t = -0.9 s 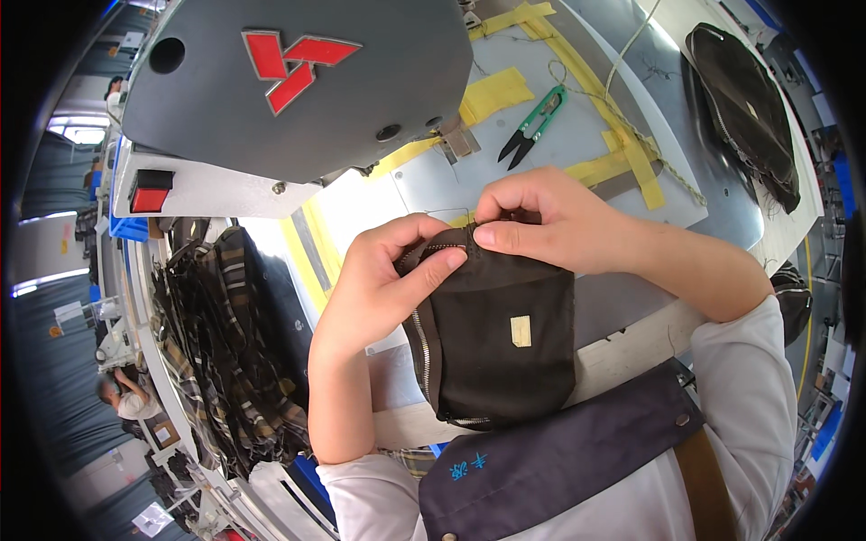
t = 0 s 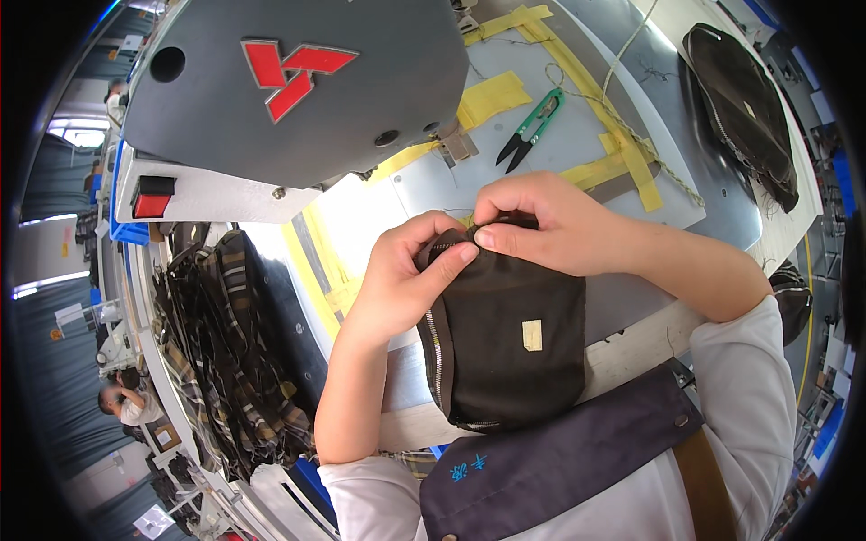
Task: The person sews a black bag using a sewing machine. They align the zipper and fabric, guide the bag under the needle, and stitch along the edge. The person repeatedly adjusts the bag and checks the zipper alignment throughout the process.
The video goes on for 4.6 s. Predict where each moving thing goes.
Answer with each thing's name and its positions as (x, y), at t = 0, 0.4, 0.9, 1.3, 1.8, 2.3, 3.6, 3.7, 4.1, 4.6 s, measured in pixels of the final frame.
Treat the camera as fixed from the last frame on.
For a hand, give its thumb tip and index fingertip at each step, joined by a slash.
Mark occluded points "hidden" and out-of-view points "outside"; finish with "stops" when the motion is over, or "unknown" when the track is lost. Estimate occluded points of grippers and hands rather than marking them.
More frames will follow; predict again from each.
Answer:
black zippered bag: (503, 333) (502, 332) (500, 333) (501, 333) (458, 338) (463, 334) (503, 306) (512, 309) (531, 312) (537, 306)
left hand: (472, 249)/(465, 245) (471, 255)/(461, 250) (470, 269)/(456, 258) (471, 272)/(459, 257) (429, 280)/(430, 245) (439, 261)/(434, 236) (451, 218)/(445, 218) (454, 228)/(448, 228) (464, 249)/(461, 246) (476, 252)/(469, 255)
right hand: (479, 244)/(490, 240) (476, 238)/(489, 240) (472, 243)/(492, 249) (472, 240)/(492, 251) (473, 247)/(481, 264) (479, 231)/(486, 252) (478, 206)/(483, 206) (482, 214)/(490, 213) (490, 236)/(495, 226) (493, 237)/(496, 230)

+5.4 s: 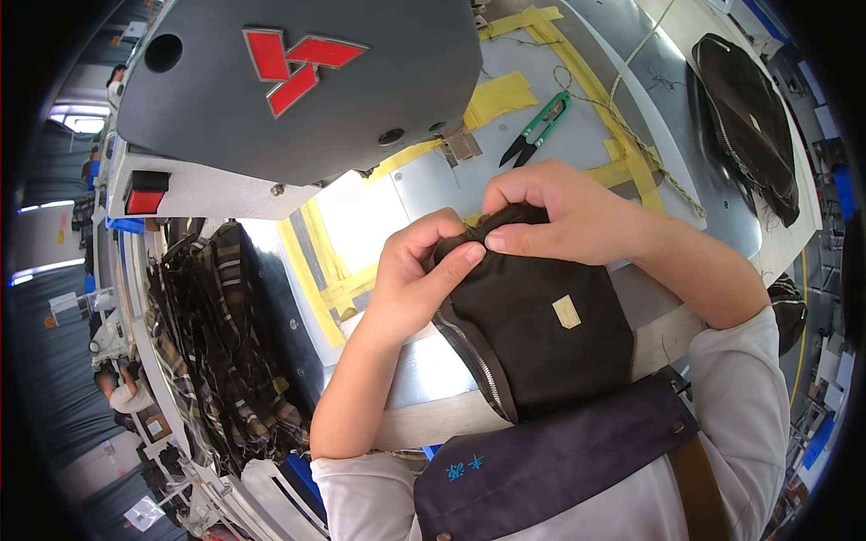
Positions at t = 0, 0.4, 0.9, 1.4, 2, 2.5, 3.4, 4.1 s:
black zippered bag: (536, 316) (535, 315) (536, 322) (524, 324) (495, 322) (449, 332) (390, 288) (392, 284)
left hand: (478, 246)/(466, 257) (477, 254)/(460, 258) (485, 267)/(467, 258) (476, 257)/(467, 242) (465, 238)/(451, 214) (468, 254)/(472, 212) (443, 329)/(446, 312) (458, 340)/(470, 315)
right hand: (494, 250)/(497, 237) (491, 247)/(495, 236) (486, 242)/(505, 244) (476, 221)/(497, 234) (475, 214)/(491, 227) (480, 259)/(488, 278) (485, 321)/(491, 338) (489, 318)/(499, 333)

